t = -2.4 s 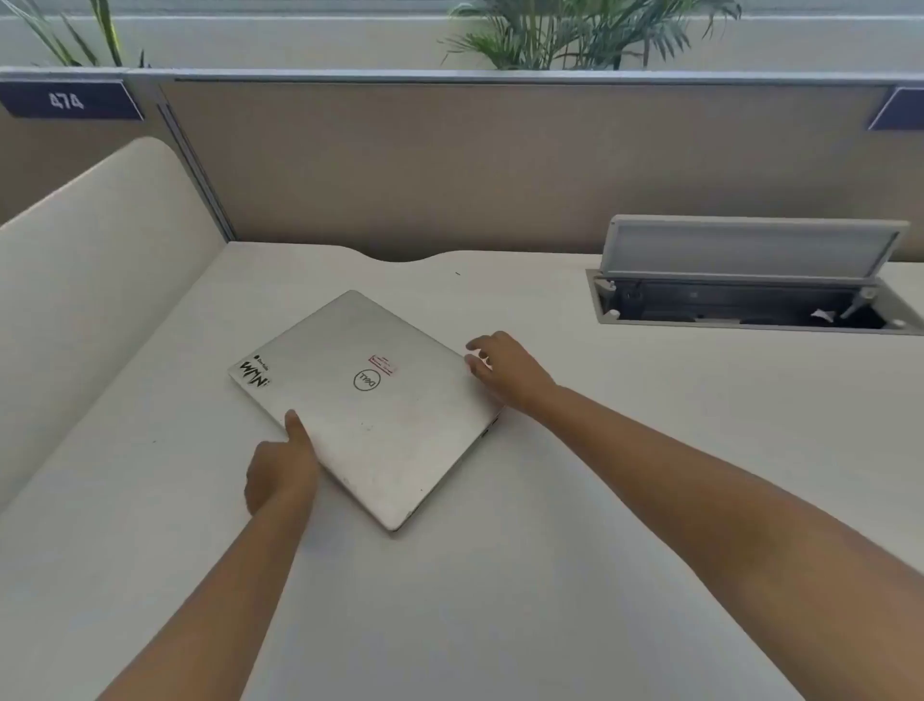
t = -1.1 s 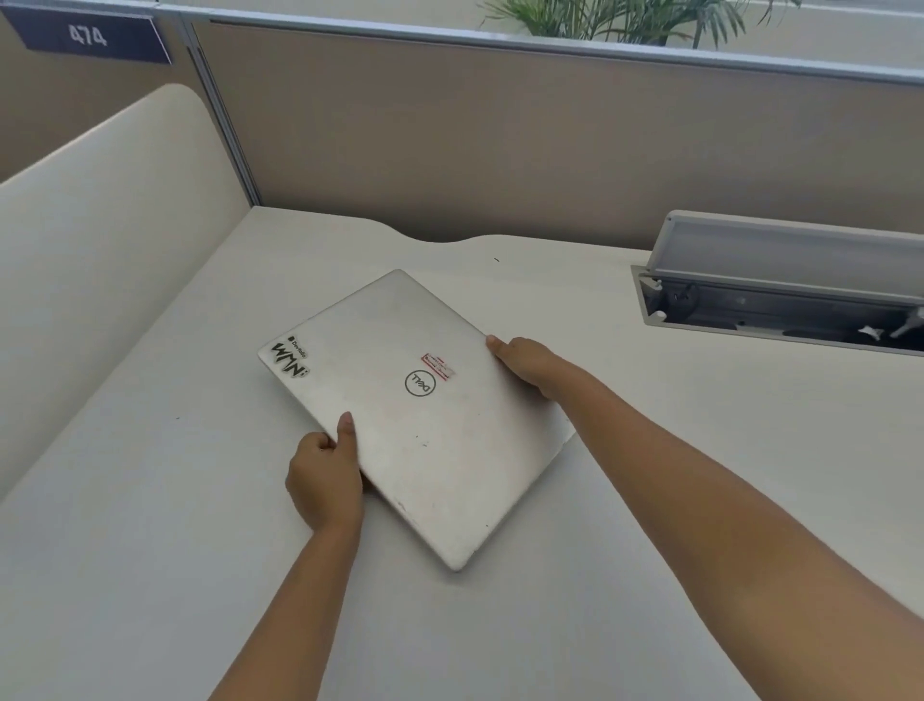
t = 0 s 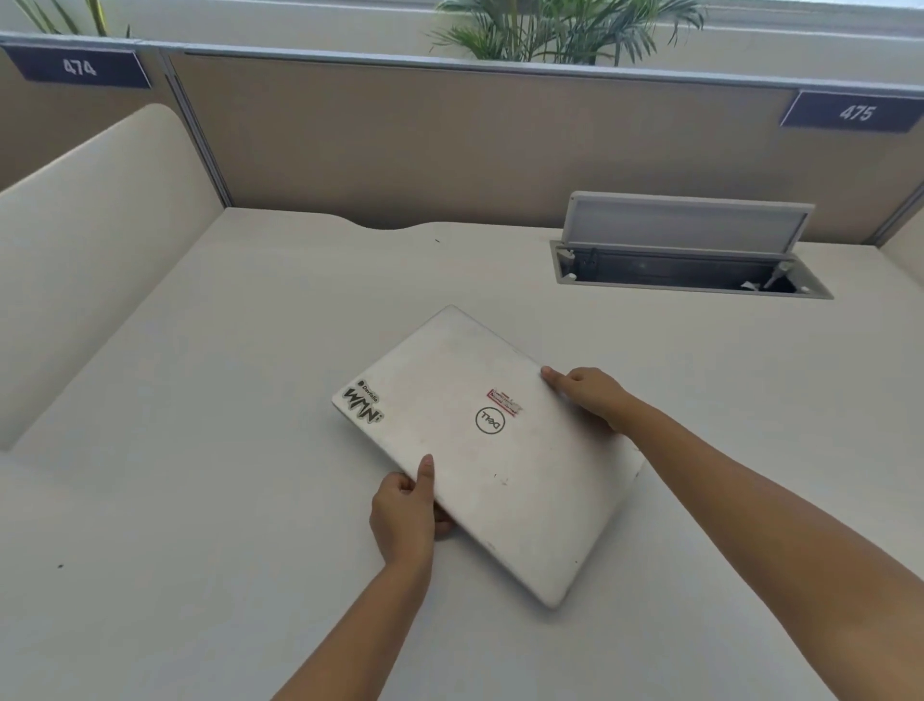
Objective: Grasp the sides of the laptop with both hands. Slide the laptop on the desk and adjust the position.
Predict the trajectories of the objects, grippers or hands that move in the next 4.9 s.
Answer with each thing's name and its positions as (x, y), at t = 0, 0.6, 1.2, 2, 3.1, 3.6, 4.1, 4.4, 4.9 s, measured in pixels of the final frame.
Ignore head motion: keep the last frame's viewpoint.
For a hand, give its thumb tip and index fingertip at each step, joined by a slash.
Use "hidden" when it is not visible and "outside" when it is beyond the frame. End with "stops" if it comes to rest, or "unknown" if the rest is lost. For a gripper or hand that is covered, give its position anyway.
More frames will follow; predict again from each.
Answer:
silver Dell laptop: (491, 435) (503, 460) stops
left hand: (428, 458)/(420, 498) (440, 489)/(437, 525) (449, 487)/(449, 529) (442, 485)/(447, 527) (442, 489)/(443, 526) (436, 481)/(429, 517) (392, 397)/(385, 393) (404, 391)/(380, 389) (398, 388)/(386, 401)
right hand: (542, 366)/(568, 398) (556, 386)/(590, 414) (550, 377)/(576, 409) (558, 387)/(572, 403) (562, 394)/(568, 394) (628, 443)/(647, 422) (628, 493)/(646, 484) (619, 502)/(623, 513) (613, 500)/(623, 526)

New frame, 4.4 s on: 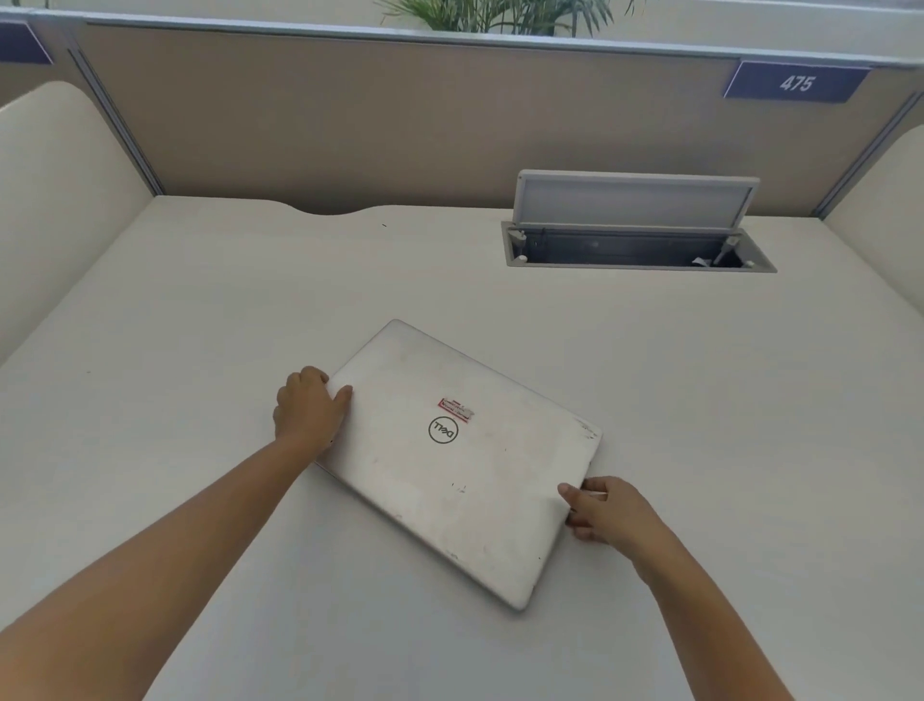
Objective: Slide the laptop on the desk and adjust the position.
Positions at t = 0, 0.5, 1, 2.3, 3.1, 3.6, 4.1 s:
silver Dell laptop: (443, 444) (443, 443) (442, 443) (454, 412) (456, 389) stops
left hand: (344, 384)/(320, 383) (338, 381)/(325, 394) (318, 379)/(327, 393) (309, 409)/(327, 410) (324, 406)/(335, 419) (325, 399)/(317, 420) (329, 394)/(317, 426)
right hand: (556, 485)/(564, 494) (553, 483)/(564, 507) (550, 480)/(574, 502) (574, 391)/(573, 408) (569, 353)/(566, 369) (563, 353)/(567, 370) (561, 354)/(566, 371)

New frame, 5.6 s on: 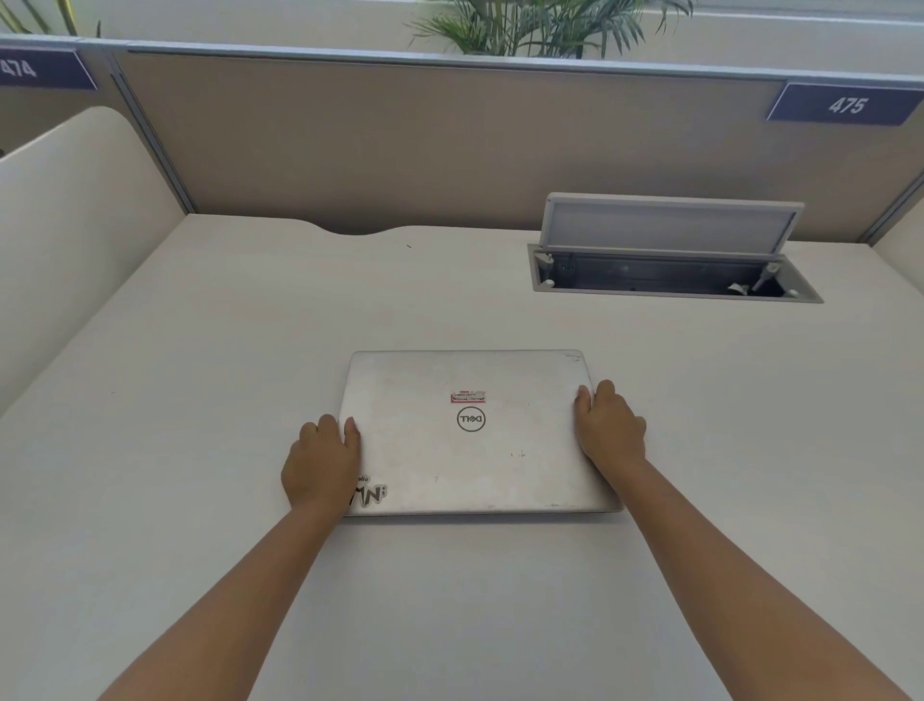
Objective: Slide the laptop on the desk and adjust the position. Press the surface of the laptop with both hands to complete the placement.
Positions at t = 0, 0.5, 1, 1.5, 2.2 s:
left hand: (343, 422)/(327, 441) (343, 422)/(329, 441) (344, 449)/(332, 442) (445, 462)/(427, 454) (452, 461)/(424, 416)
right hand: (589, 388)/(598, 407) (588, 394)/(601, 408) (577, 421)/(582, 403) (540, 455)/(551, 420) (540, 462)/(544, 418)

